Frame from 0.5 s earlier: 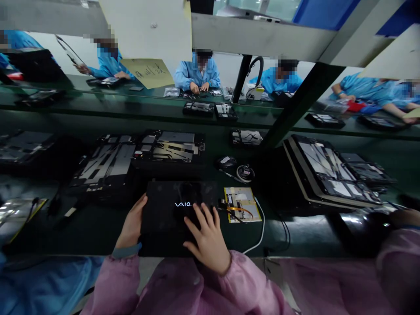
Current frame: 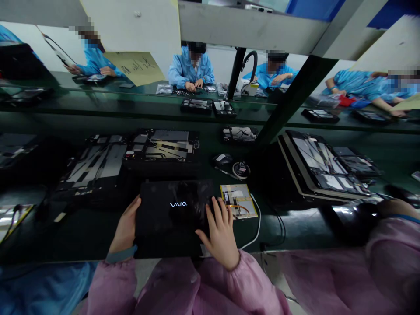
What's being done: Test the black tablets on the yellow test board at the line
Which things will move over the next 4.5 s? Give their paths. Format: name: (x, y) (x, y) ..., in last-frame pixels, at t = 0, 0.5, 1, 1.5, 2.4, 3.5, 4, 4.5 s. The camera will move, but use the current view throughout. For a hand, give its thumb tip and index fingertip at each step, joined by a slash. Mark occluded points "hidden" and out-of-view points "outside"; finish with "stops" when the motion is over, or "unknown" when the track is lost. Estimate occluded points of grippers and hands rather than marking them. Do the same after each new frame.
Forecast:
right hand: (195, 234)/(201, 210) (187, 239)/(189, 213) (172, 231)/(174, 204) (177, 216)/(183, 194) (163, 218)/(169, 203) (155, 217)/(161, 203) (167, 222)/(172, 207) (174, 232)/(177, 220)

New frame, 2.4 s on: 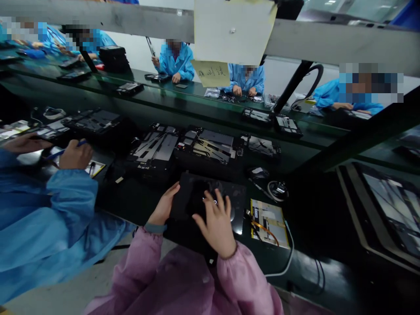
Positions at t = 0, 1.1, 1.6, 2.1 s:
right hand: (197, 213)/(203, 201) (190, 209)/(196, 198) (199, 218)/(205, 206) (202, 230)/(207, 219)

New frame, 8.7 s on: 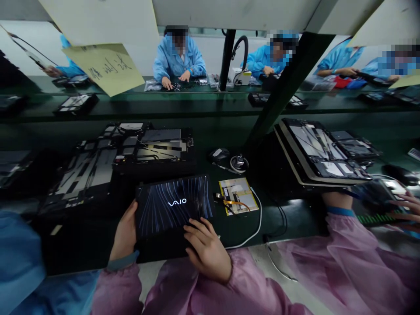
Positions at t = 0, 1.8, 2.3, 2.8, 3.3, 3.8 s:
right hand: (187, 249)/(183, 237) (194, 234)/(188, 219) (196, 235)/(190, 220) (198, 234)/(192, 217) (206, 227)/(201, 212) (193, 248)/(185, 231)

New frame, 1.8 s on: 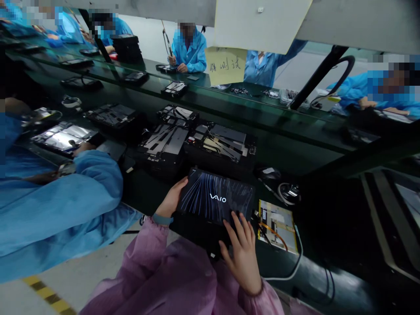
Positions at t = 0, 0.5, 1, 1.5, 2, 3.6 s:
right hand: (223, 239)/(224, 221) (225, 241)/(225, 224) (228, 242)/(228, 223) (238, 241)/(239, 223) (219, 251)/(218, 230) (225, 223)/(225, 207)

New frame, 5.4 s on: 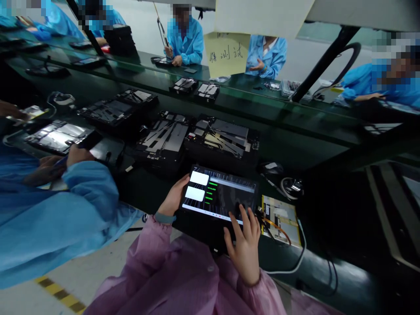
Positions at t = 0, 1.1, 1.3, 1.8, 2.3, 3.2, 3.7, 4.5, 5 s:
right hand: (228, 227)/(229, 214) (238, 220)/(241, 206) (237, 219)/(239, 206) (233, 219)/(235, 205) (263, 236)/(261, 217) (195, 220)/(195, 205) (228, 229)/(225, 212) (210, 216)/(205, 204) (203, 222)/(199, 206)

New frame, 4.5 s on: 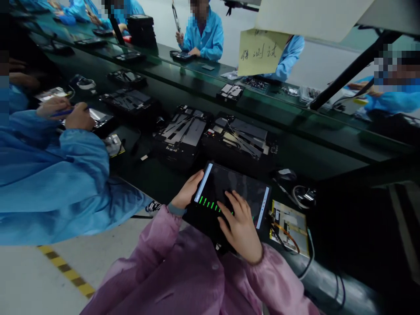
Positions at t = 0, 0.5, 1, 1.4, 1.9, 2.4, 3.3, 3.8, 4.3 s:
clear protective screen film: hidden hidden (231, 196) (234, 194) (239, 201) (251, 232) (236, 220) (235, 224) (238, 228)
left hand: (203, 171)/(206, 171) (203, 171)/(206, 170) (210, 180)/(210, 171) (206, 174)/(207, 170) (199, 170)/(207, 171) (207, 180)/(202, 171) stops
right hand: (223, 214)/(218, 202) (215, 219)/(213, 203) (241, 180)/(235, 168) (214, 162)/(212, 161) (246, 213)/(236, 213) (303, 298)/(295, 296) (220, 243)/(215, 239) (235, 263)/(226, 261) (252, 267)/(242, 257)

